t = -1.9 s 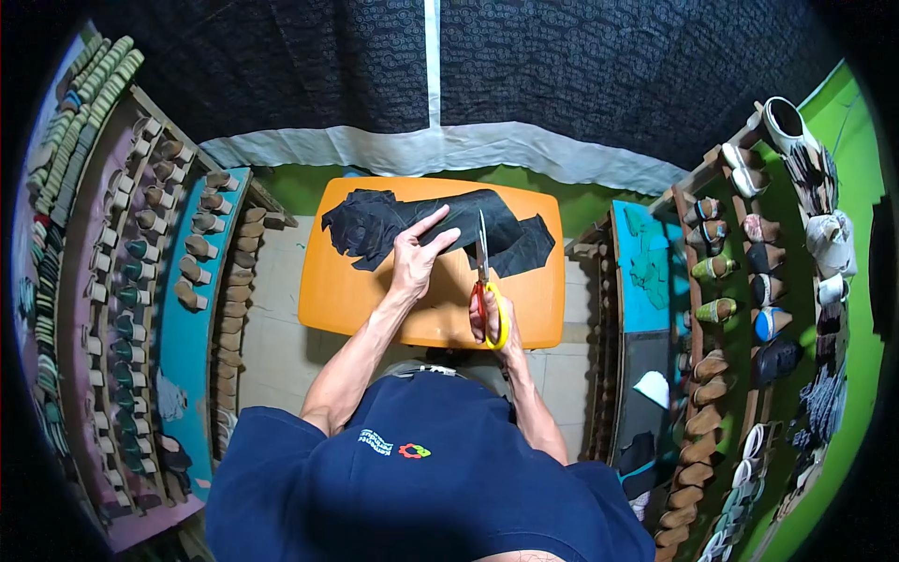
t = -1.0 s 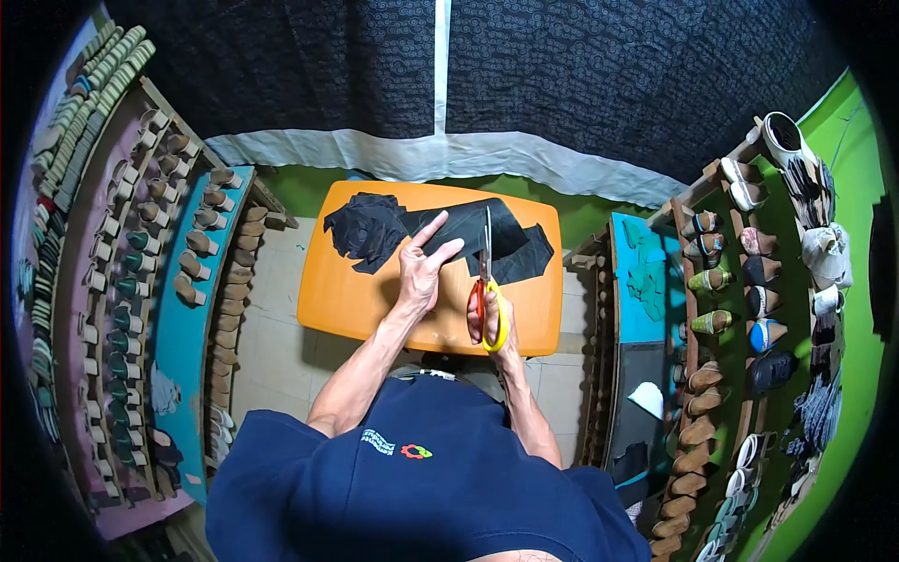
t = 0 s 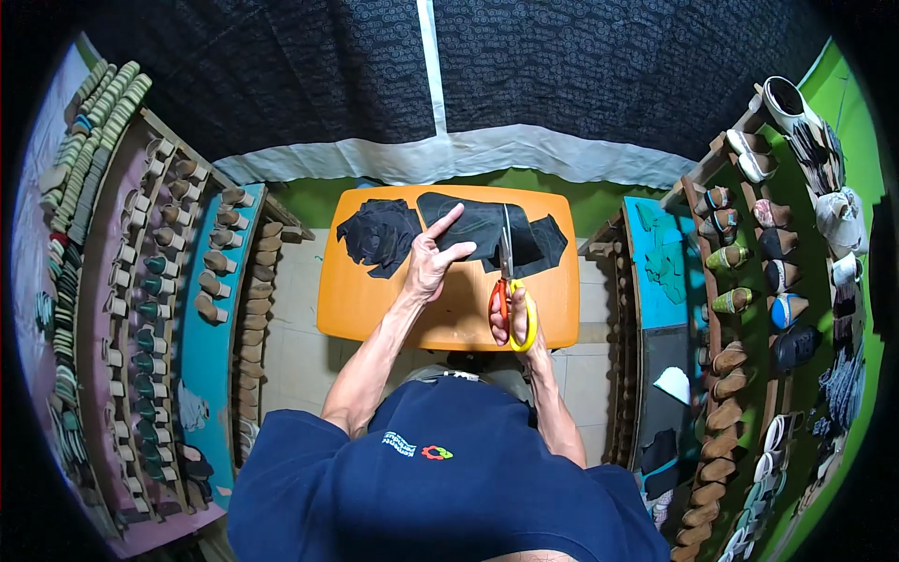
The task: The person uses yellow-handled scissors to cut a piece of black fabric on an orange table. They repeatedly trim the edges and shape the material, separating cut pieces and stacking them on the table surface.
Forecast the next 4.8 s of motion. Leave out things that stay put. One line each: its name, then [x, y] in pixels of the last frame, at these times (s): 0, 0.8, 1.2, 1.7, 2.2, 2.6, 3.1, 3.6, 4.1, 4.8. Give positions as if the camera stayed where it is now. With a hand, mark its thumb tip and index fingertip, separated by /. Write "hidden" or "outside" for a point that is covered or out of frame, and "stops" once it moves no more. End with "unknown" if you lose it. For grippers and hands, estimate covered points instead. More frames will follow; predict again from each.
yellow-handled scissors: [507, 280] [498, 285] [488, 309] [494, 309] [497, 303] [494, 296] [490, 290] [490, 287] [490, 298] [495, 304]
black fabric piece: [472, 225] [470, 235] [472, 285] [478, 284] [474, 267] [465, 253] [459, 239] [464, 239] [469, 244] [469, 252]
left hand: [473, 252]/[465, 210] [486, 248]/[476, 227] [480, 290]/[468, 275] [481, 289]/[473, 274] [481, 279]/[477, 259] [473, 262]/[472, 246] [463, 255]/[466, 233] [461, 255]/[467, 233] [457, 260]/[464, 238] [466, 263]/[473, 241]
right hand: [520, 287]/[497, 308] [499, 290]/[486, 312] [490, 303]/[474, 328] [494, 305]/[485, 335] [496, 300]/[490, 330] [495, 291]/[488, 322] [489, 287]/[494, 320] [487, 295]/[498, 319] [486, 306]/[501, 330] [489, 312]/[502, 335]

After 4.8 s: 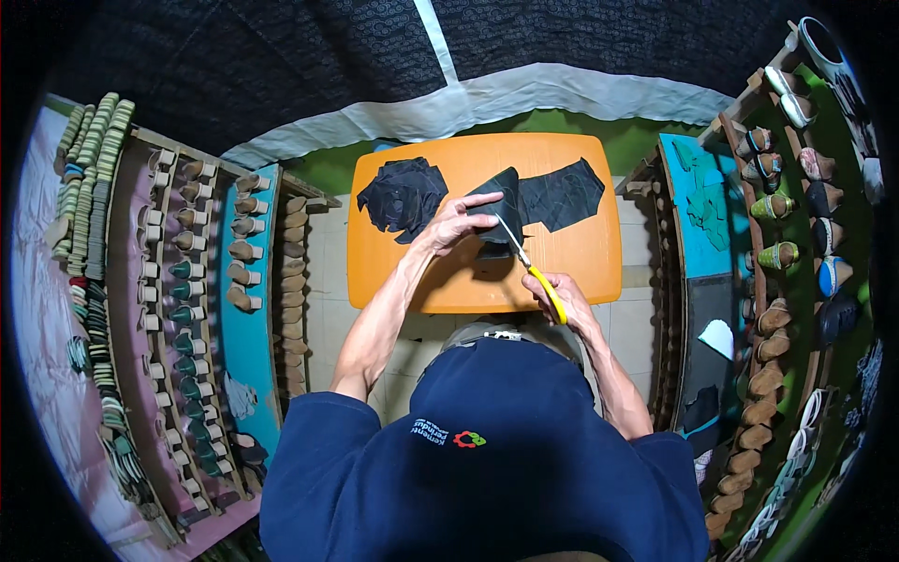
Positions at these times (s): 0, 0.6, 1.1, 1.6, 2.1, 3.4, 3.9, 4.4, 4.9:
black fabric piece: [497, 211] [492, 224] [492, 226] [490, 225] [493, 236] [500, 234] stops
left hand: [494, 224]/[501, 197] [484, 235]/[497, 208] [488, 240]/[501, 211] [485, 228]/[496, 208] [488, 239]/[503, 217] [488, 240]/[498, 214] [488, 243]/[496, 212] [489, 240]/[492, 212] [486, 250]/[497, 218]

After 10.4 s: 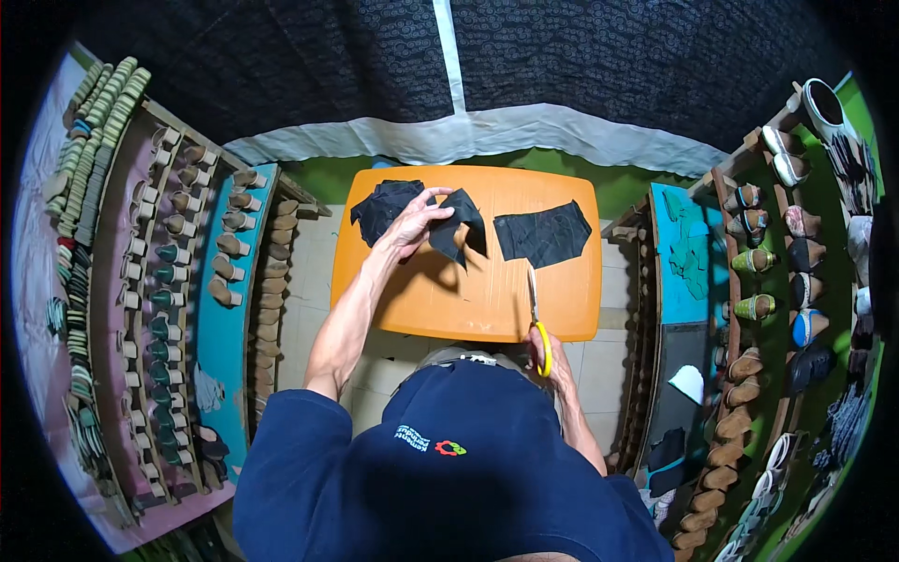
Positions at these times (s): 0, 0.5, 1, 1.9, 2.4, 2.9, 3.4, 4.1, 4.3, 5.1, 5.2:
yellow-handled scissors: [537, 322] [505, 296] [505, 296] [501, 286] [503, 285] [501, 283] [496, 279] [499, 282] [502, 283] [505, 276] [506, 275]
black fabric piece: [457, 225] [475, 239] [465, 240] [481, 236] [478, 223] [469, 226] [471, 232] [468, 230] [466, 229] [469, 234] [469, 237]
left hand: [454, 212]/[453, 194] [476, 228]/[475, 209] [461, 234]/[465, 209] [454, 227]/[454, 209] [473, 235]/[468, 218] [482, 236]/[470, 214] [481, 241]/[469, 217] [475, 244]/[470, 214] [474, 238]/[471, 213] [482, 245]/[478, 221] [484, 245]/[480, 221]
right hand: [530, 329]/[523, 345] [522, 301]/[490, 320] [508, 302]/[497, 324] [496, 296]/[499, 316] [493, 299]/[500, 318] [494, 291]/[490, 308] [490, 287]/[492, 309] [495, 292]/[507, 316] [498, 294]/[509, 317] [504, 282]/[502, 306] [504, 281]/[501, 307]

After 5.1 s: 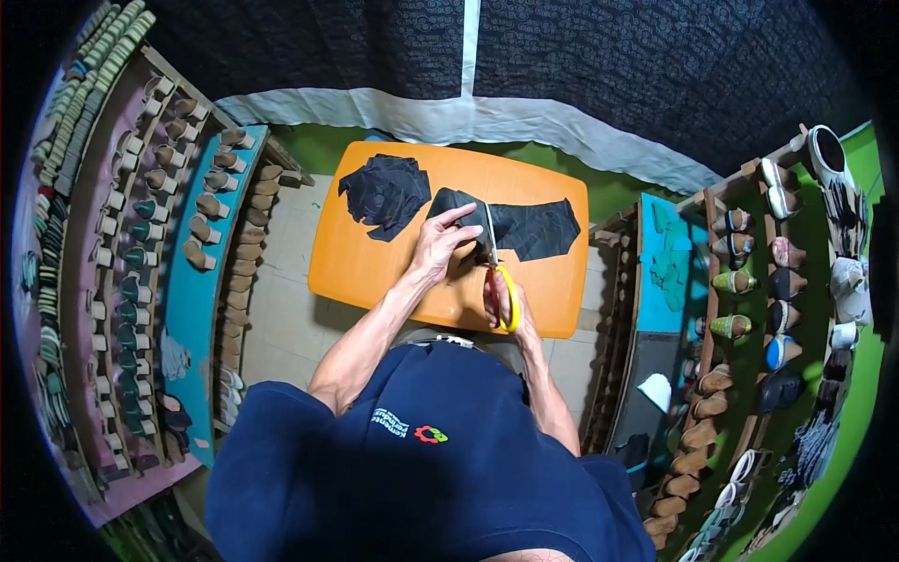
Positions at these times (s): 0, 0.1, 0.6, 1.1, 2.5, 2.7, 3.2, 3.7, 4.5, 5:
yellow-handled scissors: [496, 266] [497, 265] [491, 266] [489, 275] [496, 274] [498, 269] [508, 270] [536, 276] [503, 281] [491, 286]
black fabric piece: [464, 219] [463, 222] [463, 220] [459, 222] [471, 236] [475, 234] [477, 256] [467, 267] [468, 256] [468, 250]
left hand: [476, 232]/[474, 207] [479, 232]/[475, 207] [476, 220]/[472, 207] [470, 230]/[472, 205] [485, 239]/[481, 205] [490, 245]/[484, 207] [491, 264]/[487, 216] [477, 266]/[477, 243] [475, 256]/[473, 224] [476, 244]/[474, 206]
right hand: [495, 271]/[488, 296] [495, 271]/[488, 296] [484, 273]/[484, 298] [481, 288]/[481, 306] [486, 285]/[494, 308] [485, 283]/[495, 304] [496, 279]/[500, 300] [498, 289]/[514, 287] [489, 290]/[492, 306] [477, 300]/[485, 314]

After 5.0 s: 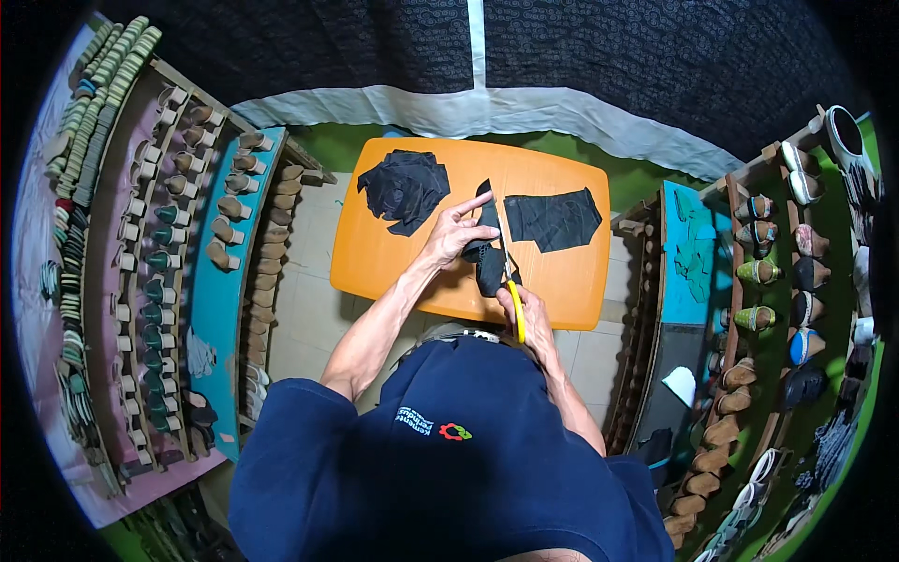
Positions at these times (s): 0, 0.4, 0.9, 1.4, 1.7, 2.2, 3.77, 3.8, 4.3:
yellow-handled scissors: [510, 278] [511, 274] [515, 271] [518, 272] [520, 269] [518, 268] [522, 270] stops
black fabric piece: [486, 242] [486, 240] [490, 241] [491, 238] [492, 237] [491, 236] [498, 235] [498, 235] [505, 234]
left hand: [493, 236]/[491, 198] [495, 233]/[493, 195] [501, 245]/[501, 203] [496, 226]/[498, 203] [499, 233]/[500, 206] [497, 219]/[497, 198] [510, 233]/[508, 203] [510, 233]/[508, 203] [517, 233]/[514, 203]
right hand: [495, 292]/[505, 306] [497, 291]/[507, 307] [502, 283]/[509, 299] [506, 283]/[510, 302] [510, 278]/[513, 299] [511, 276]/[509, 294] [514, 278]/[514, 298] stops

